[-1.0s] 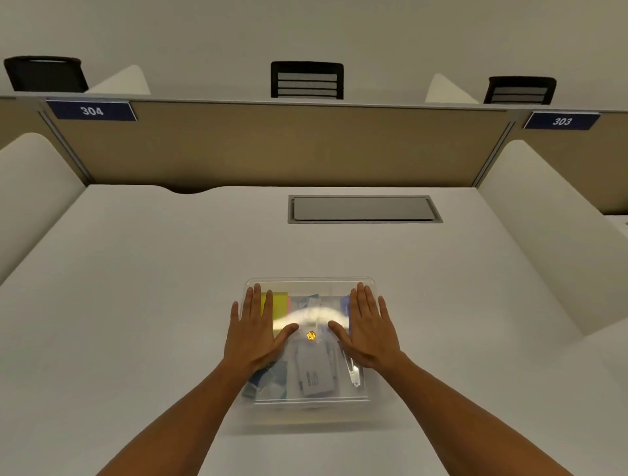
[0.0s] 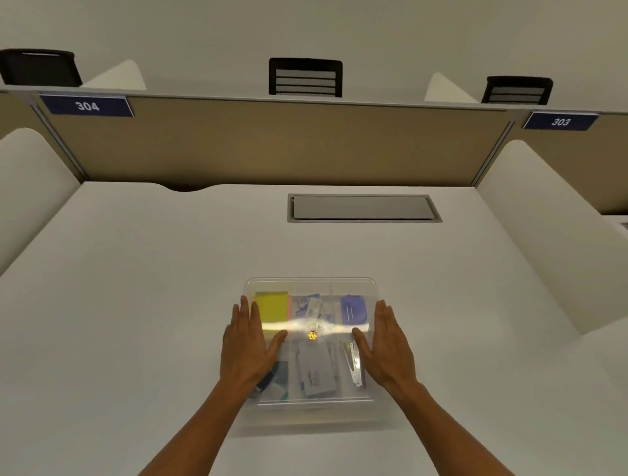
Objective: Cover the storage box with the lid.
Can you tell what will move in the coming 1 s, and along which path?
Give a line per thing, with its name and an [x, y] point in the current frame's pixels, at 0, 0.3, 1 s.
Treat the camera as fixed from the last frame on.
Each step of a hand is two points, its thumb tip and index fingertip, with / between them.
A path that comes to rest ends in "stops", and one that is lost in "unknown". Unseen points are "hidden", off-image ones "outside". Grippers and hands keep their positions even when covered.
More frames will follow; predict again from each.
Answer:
clear plastic lid with orange sticker: [312, 336] [312, 335] [310, 318]
clear storage box of stationery: [311, 355] [311, 355] [310, 337]
left hand: [283, 331]/[253, 301] [282, 329]/[254, 301] [282, 318]/[271, 298]
right hand: [355, 331]/[380, 302] [353, 334]/[379, 308] [349, 316]/[373, 294]

